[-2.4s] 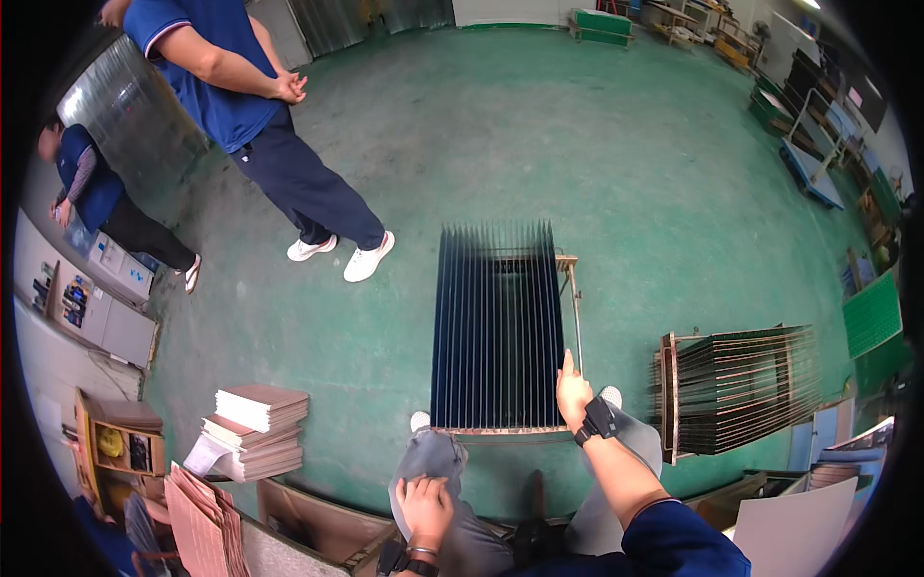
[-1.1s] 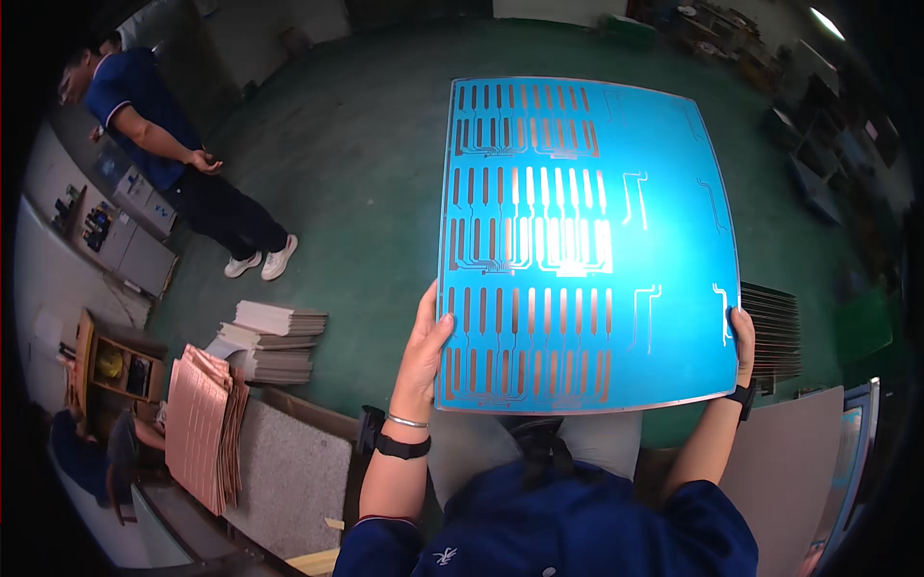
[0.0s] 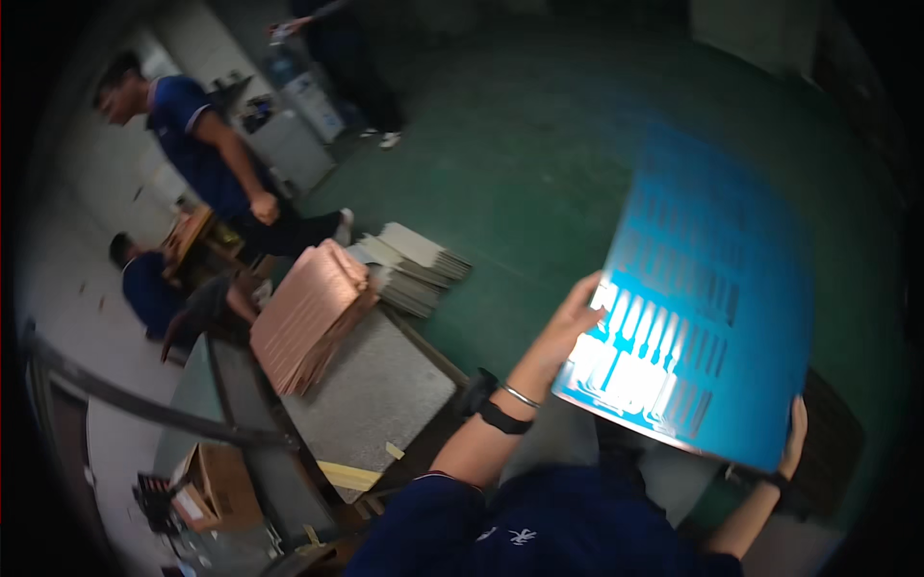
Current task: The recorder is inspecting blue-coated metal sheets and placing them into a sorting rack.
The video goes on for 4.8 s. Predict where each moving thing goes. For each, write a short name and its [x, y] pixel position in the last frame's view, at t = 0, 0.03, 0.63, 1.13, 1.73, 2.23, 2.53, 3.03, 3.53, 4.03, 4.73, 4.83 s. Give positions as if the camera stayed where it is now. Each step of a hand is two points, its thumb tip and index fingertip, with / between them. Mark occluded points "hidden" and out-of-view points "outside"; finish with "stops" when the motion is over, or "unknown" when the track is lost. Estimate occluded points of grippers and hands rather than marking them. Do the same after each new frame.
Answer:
blue-coated metal sheet with copper pattern: [700, 303] [703, 304] [717, 293] [705, 279] [681, 269] [672, 276] [653, 272] [661, 287] [670, 261] [679, 271] [699, 303] [694, 299]
left hand: [605, 299]/[615, 269] [610, 306]/[616, 273] [618, 329]/[626, 287] [603, 274]/[624, 296] [534, 299]/[562, 310] [518, 304]/[547, 303] [496, 308]/[523, 318] [505, 303]/[529, 321] [485, 319]/[539, 297] [539, 302]/[548, 280] [523, 313]/[544, 308] [518, 315]/[537, 309]
right hand: [804, 389]/[794, 378] [802, 398]/[790, 385] [791, 381]/[780, 372] [787, 361]/[773, 354] [797, 360]/[778, 359] [791, 366]/[771, 364] [781, 368]/[761, 372] [802, 314]/[785, 315] [789, 328]/[770, 319] [839, 362]/[832, 340] [840, 394]/[833, 368] [839, 392]/[832, 366]

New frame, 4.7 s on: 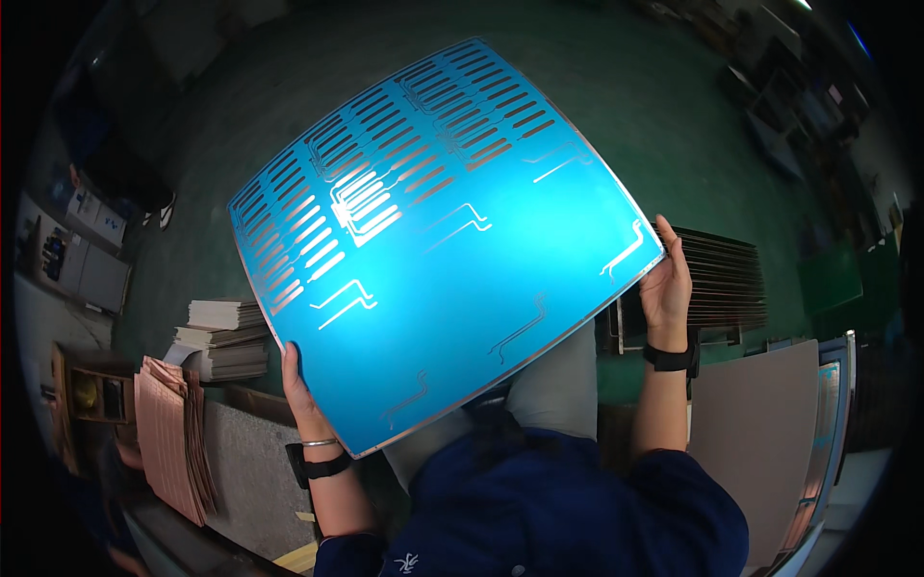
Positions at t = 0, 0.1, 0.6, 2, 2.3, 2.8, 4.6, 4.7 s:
blue-coated metal sheet with copper pattern: [440, 242] [433, 241] [414, 250] [424, 244] [436, 260] [440, 258] [491, 281] [497, 279]
left hand: [290, 344]/[309, 325] [287, 348]/[305, 329] [302, 351]/[308, 326] [307, 365]/[317, 336] [300, 362]/[311, 331] [298, 361]/[302, 328] [322, 316]/[339, 290] [323, 322]/[334, 296]
right hand: [679, 238]/[655, 218] [676, 238]/[652, 217] [635, 251]/[626, 237] [641, 268]/[626, 260] [642, 211]/[620, 216] [640, 211]/[618, 221] unknown

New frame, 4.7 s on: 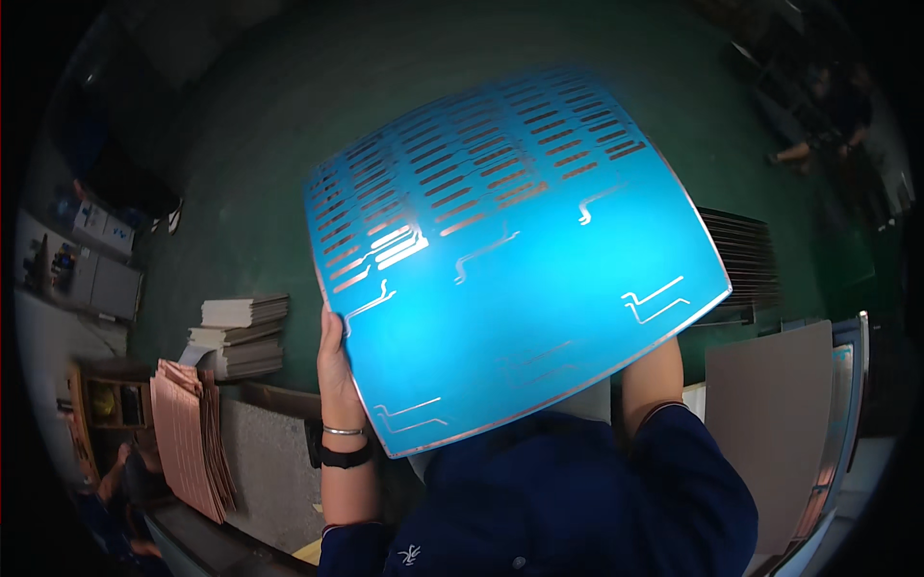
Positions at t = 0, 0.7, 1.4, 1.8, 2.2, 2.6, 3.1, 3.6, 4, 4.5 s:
blue-coated metal sheet with copper pattern: [508, 260] [442, 205] [454, 178] [449, 185] [451, 208] [474, 219] [482, 222] [632, 145] [587, 164] [542, 170]
left hand: [331, 313]/[342, 286] [305, 336]/[295, 303] [312, 343]/[298, 307] [313, 341]/[300, 307] [332, 336]/[316, 304] [359, 325]/[347, 294] [361, 297]/[355, 275] [473, 267]/[476, 254] [411, 306]/[411, 300] [395, 315]/[398, 310]

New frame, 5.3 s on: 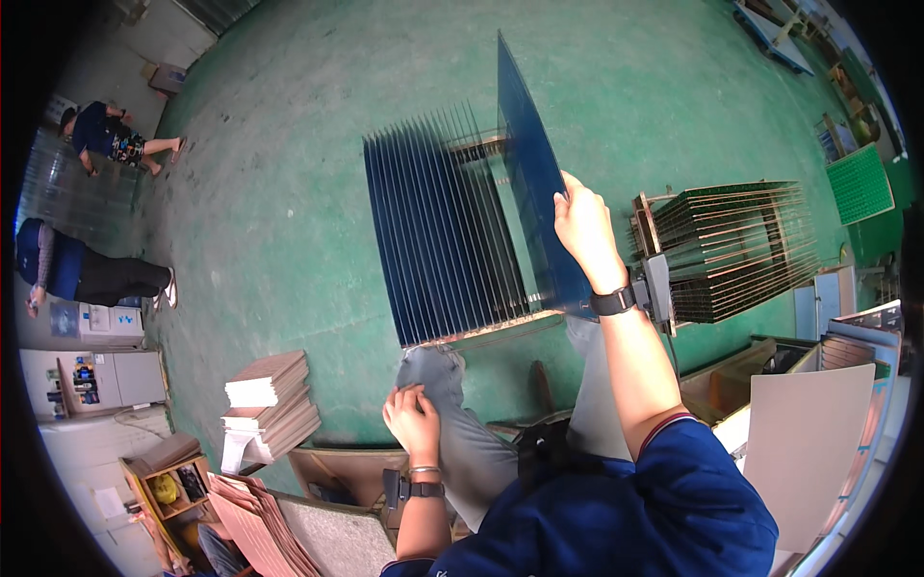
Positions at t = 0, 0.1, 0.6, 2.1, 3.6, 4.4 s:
blue-coated metal sheet with copper pattern: [500, 211] [500, 211] [500, 211] [517, 196] [535, 352] [546, 357]
left hand: [420, 396]/[420, 389] [420, 396]/[421, 389] [422, 399]/[422, 392] [431, 391]/[430, 384] [394, 448]/[389, 413] [380, 459]/[375, 427]
right hand: [561, 195]/[562, 173] [555, 187]/[556, 167] [539, 218]/[543, 200] [527, 239]/[538, 242] [755, 316]/[729, 315] [743, 332]/[717, 328]

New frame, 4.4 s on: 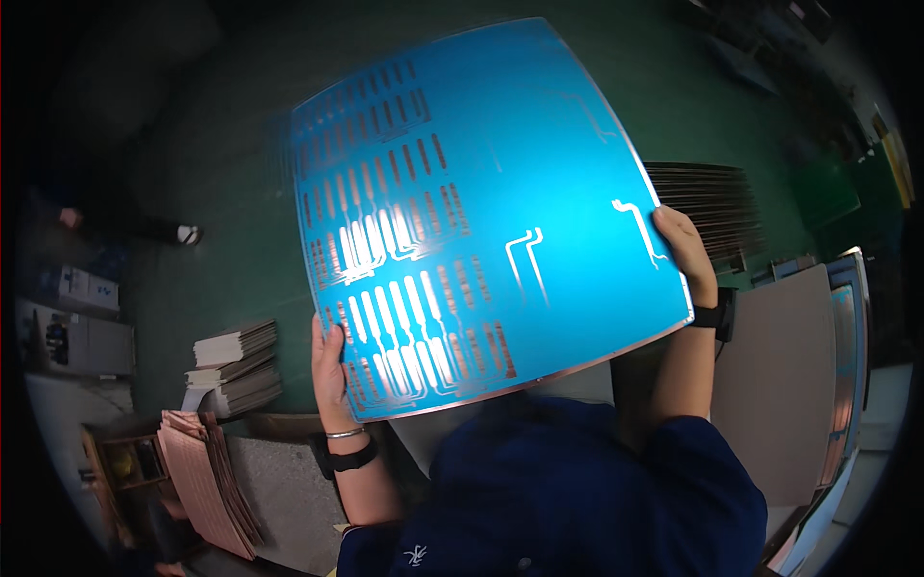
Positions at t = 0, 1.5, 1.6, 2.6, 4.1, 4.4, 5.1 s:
blue-coated metal sheet with copper pattern: [484, 224] [424, 187] [429, 190] [407, 172] [398, 198] [484, 275] [494, 244]
left hand: [336, 320]/[337, 299] [319, 356]/[313, 330] [320, 355]/[314, 329] [299, 332]/[300, 306] [296, 355]/[290, 342] [318, 310]/[313, 286] [310, 308]/[327, 282]
right hand: [656, 212]/[635, 219] [645, 177]/[614, 180] [641, 168]/[612, 173] [686, 166]/[658, 156] [642, 153]/[636, 140] unknown

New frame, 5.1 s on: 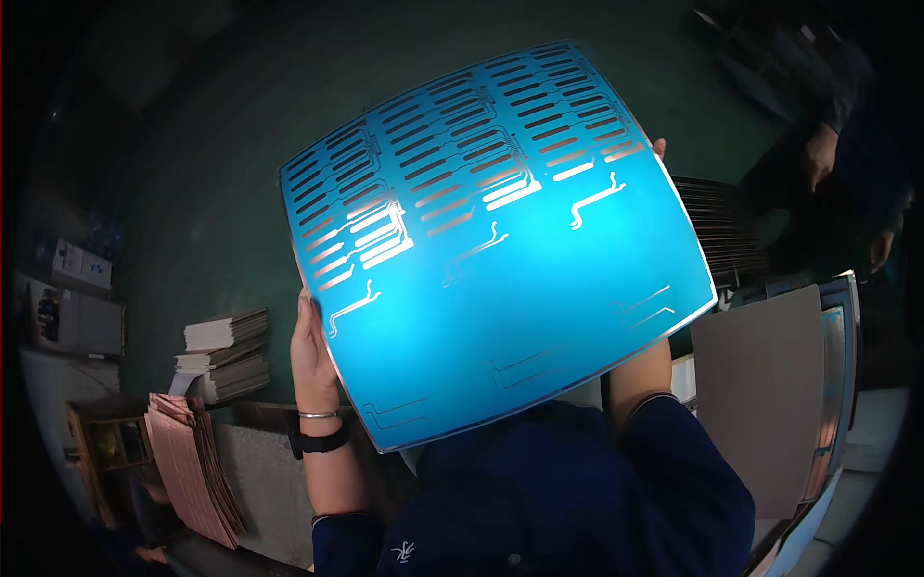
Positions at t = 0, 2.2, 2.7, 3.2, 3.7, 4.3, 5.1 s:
blue-coated metal sheet with copper pattern: [491, 242] [435, 191] [438, 200] [438, 226] [427, 247] [414, 230] [404, 212]
left hand: [304, 298]/[322, 273] [314, 331]/[302, 299] [316, 321]/[310, 291] [313, 321]/[309, 294] [305, 315]/[303, 291] [284, 342]/[290, 312] [290, 328]/[284, 326]

